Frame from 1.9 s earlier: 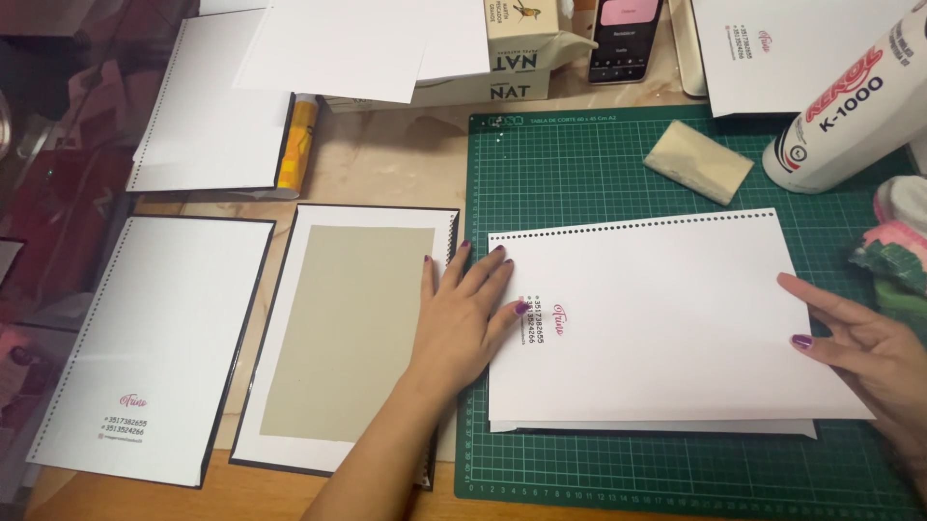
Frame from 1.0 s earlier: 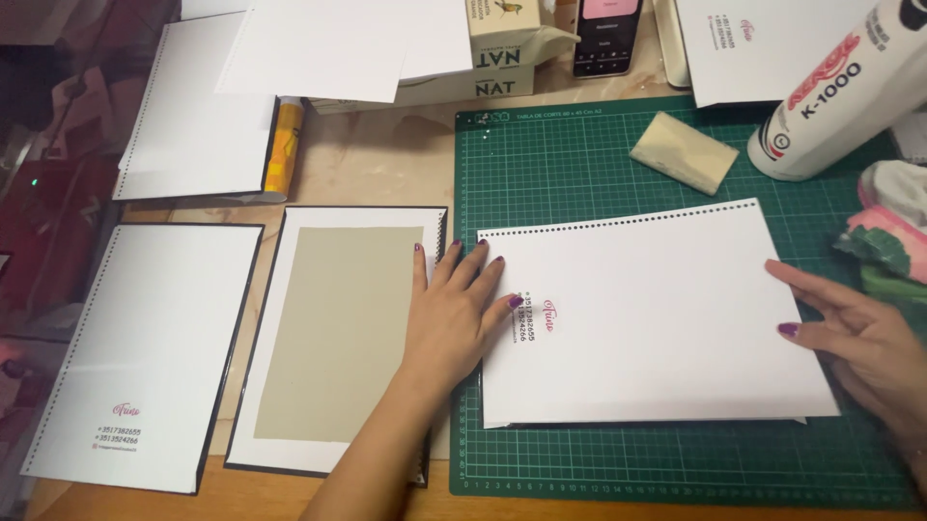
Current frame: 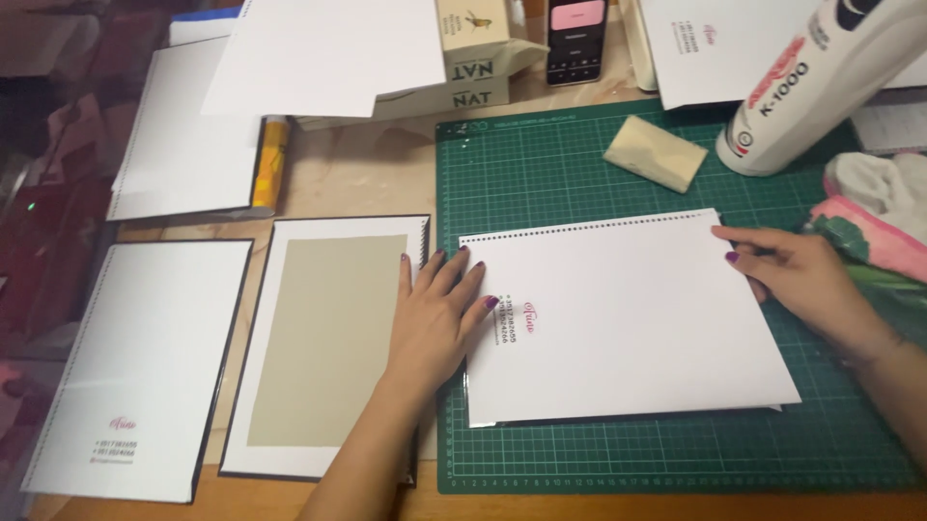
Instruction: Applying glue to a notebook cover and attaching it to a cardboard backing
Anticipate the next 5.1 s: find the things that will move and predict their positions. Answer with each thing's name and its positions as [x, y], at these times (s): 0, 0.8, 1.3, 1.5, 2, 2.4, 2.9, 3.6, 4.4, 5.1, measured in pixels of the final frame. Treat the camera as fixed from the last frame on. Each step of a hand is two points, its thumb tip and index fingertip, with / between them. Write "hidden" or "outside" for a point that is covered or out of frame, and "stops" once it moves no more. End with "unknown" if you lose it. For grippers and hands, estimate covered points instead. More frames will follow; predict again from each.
left hand: [489, 301]/[482, 271] [488, 300]/[481, 271] [488, 299]/[480, 272] [488, 298]/[480, 271] [490, 295]/[481, 276] [492, 291]/[481, 274] [491, 288]/[480, 277] [488, 289]/[478, 282] [556, 291]/[532, 234] [413, 258]/[414, 233]
right hand: [731, 258]/[714, 228] [733, 260]/[714, 235] [727, 260]/[711, 241] [731, 253]/[713, 239] [731, 249]/[714, 236] [732, 248]/[715, 235] [734, 248]/[715, 234] [731, 250]/[711, 231] [692, 280]/[694, 221] [752, 262]/[756, 209]

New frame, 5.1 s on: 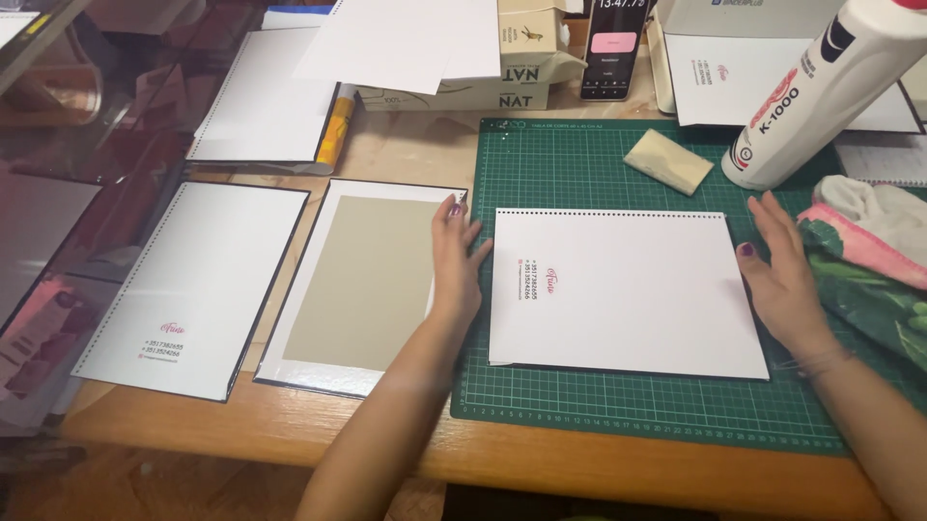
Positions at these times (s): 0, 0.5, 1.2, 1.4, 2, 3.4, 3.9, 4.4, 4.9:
white punched notebook cover sheet with pink logo: [620, 289] [621, 283] [607, 268] [605, 270] [600, 269] [577, 273] [577, 284] [597, 285] [600, 295]
left hand: [455, 210]/[454, 198] [513, 214]/[509, 218] [501, 192]/[501, 194] [500, 191]/[499, 195] [490, 188]/[490, 198] [468, 188]/[464, 198] [471, 193]/[471, 201] [489, 196]/[492, 202] [496, 201]/[499, 206]
right hand: [745, 247]/[751, 204] [708, 243]/[726, 197] [544, 180]/[539, 183] [541, 182]/[537, 185] [539, 180]/[534, 185] [644, 195]/[674, 191] [698, 210]/[661, 208] [619, 204]/[614, 211] [548, 208]/[559, 214]

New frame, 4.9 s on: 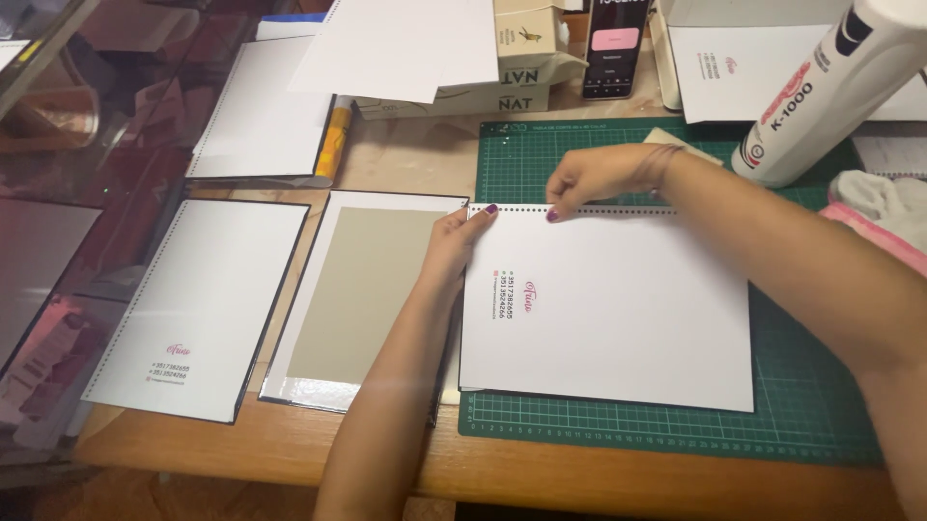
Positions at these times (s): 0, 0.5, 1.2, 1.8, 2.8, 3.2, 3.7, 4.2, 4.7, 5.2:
white punched notebook cover sheet with pink logo: [607, 304] [598, 305] [599, 301] [605, 287] stops
beige rectangular smoothing pad: [684, 151] [684, 151] [684, 151] [683, 160] [565, 218] [545, 235] [527, 219] [514, 235] [484, 217] [461, 292]
left hand: [498, 210]/[500, 215] [490, 212]/[495, 215] [479, 207]/[489, 219] [589, 279]/[587, 253] [559, 213]/[567, 161] [562, 211]/[571, 167] [560, 210]/[573, 166] [566, 201]/[575, 158] [513, 217]/[521, 150] [516, 216]/[521, 150]
right hand: [551, 216]/[562, 222] [640, 214]/[649, 227] [694, 225]/[671, 227] [679, 178]/[674, 178] [565, 233]/[559, 227] [565, 255]/[552, 249] [554, 232]/[537, 228] [563, 260]/[548, 246] [521, 231]/[512, 228] [510, 324]/[502, 318]

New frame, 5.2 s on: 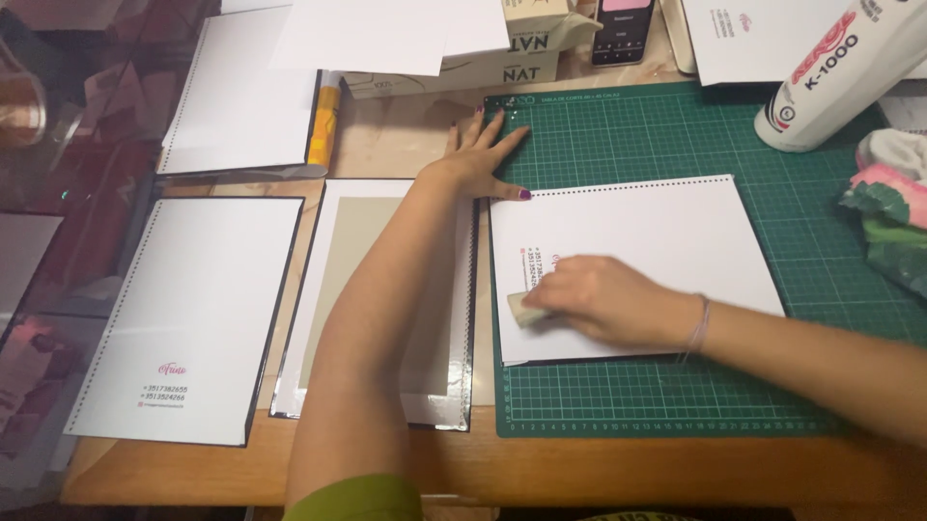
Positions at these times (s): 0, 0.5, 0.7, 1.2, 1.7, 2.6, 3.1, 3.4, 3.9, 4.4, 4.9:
beige rectangular smoothing pad: [533, 305] [520, 202] [511, 203] [512, 263] [515, 243] [510, 212] [531, 323] [593, 176] [604, 192] [564, 298] [574, 275]
left hand: [526, 200]/[527, 128] [513, 194]/[513, 118] [507, 198]/[511, 123] [506, 199]/[511, 130] [508, 197]/[514, 132] [506, 197]/[508, 138] [509, 199]/[519, 153] [530, 150]/[532, 161] [575, 165]/[590, 136] [581, 171]/[599, 133] [582, 168]/[596, 128]
right hand: [540, 320]/[529, 313] [533, 205]/[517, 199] [525, 208]/[512, 203] [522, 270]/[504, 264] [528, 246]/[505, 245] [521, 216]/[510, 216] [543, 330]/[524, 320] [610, 185]/[593, 172] [624, 199]/[606, 189] [581, 309]/[560, 298] [591, 276]/[569, 270]

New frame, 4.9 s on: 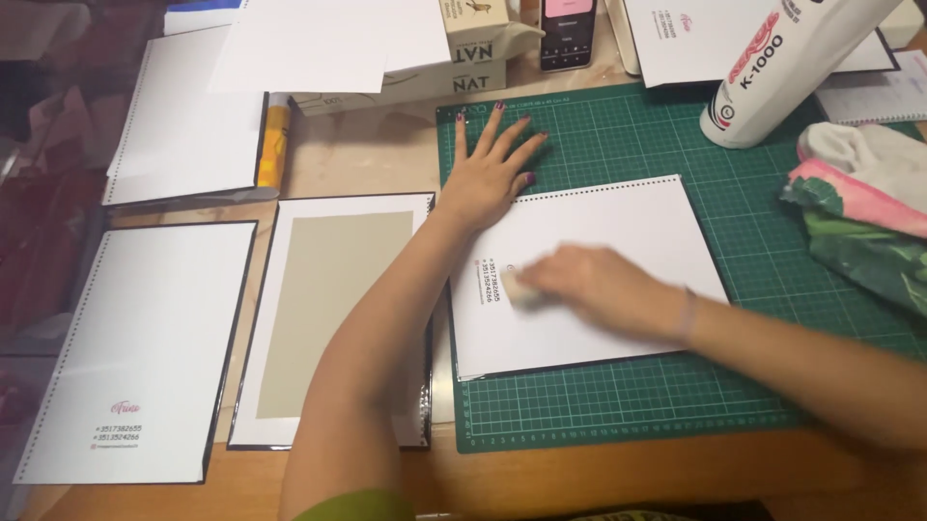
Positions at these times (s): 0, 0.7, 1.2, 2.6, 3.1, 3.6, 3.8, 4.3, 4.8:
beige rectangular smoothing pad: [526, 287] [627, 211] [632, 211] [673, 298] [650, 291] [599, 192] [541, 218] [642, 227] [637, 223]
left hand: [533, 176]/[544, 136] [627, 166]/[644, 131] [658, 175]/[671, 124] [669, 173]/[690, 122] [662, 170]/[683, 113] [538, 154]/[544, 123] [541, 172]/[540, 135] [537, 173]/[547, 136] [532, 177]/[544, 138]
right hand: [542, 287]/[521, 282] [644, 221]/[624, 205] [650, 227]/[630, 209] [695, 297]/[673, 293] [678, 289]/[651, 285] [623, 193]/[587, 189] [563, 217]/[539, 216] [661, 215]/[630, 227] [628, 230]/[623, 229]

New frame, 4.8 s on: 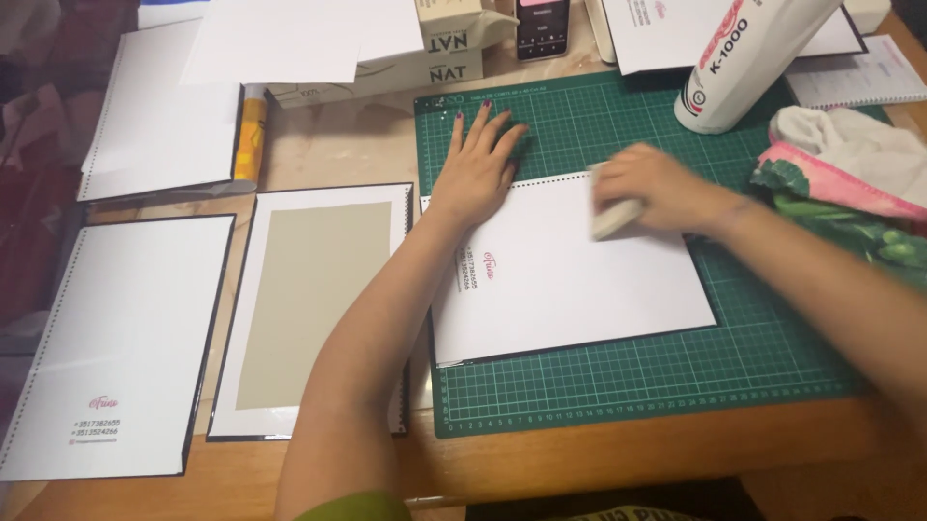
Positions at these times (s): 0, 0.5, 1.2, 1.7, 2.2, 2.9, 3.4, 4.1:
beige rectangular smoothing pad: [616, 210] [512, 297] [509, 319] [545, 311] [670, 279] [655, 290] [681, 280] [697, 274]
left hand: [513, 165]/[524, 126] [512, 165]/[525, 128] [515, 169]/[532, 130] [526, 194]/[526, 154] [535, 199]/[535, 161] stops
right hand: [606, 217]/[602, 216] [497, 314]/[506, 309] [504, 314]/[507, 331] [554, 316]/[543, 335] [679, 289]/[678, 304] [654, 307]/[656, 324] [681, 300]/[686, 314] [692, 304]/[718, 311]

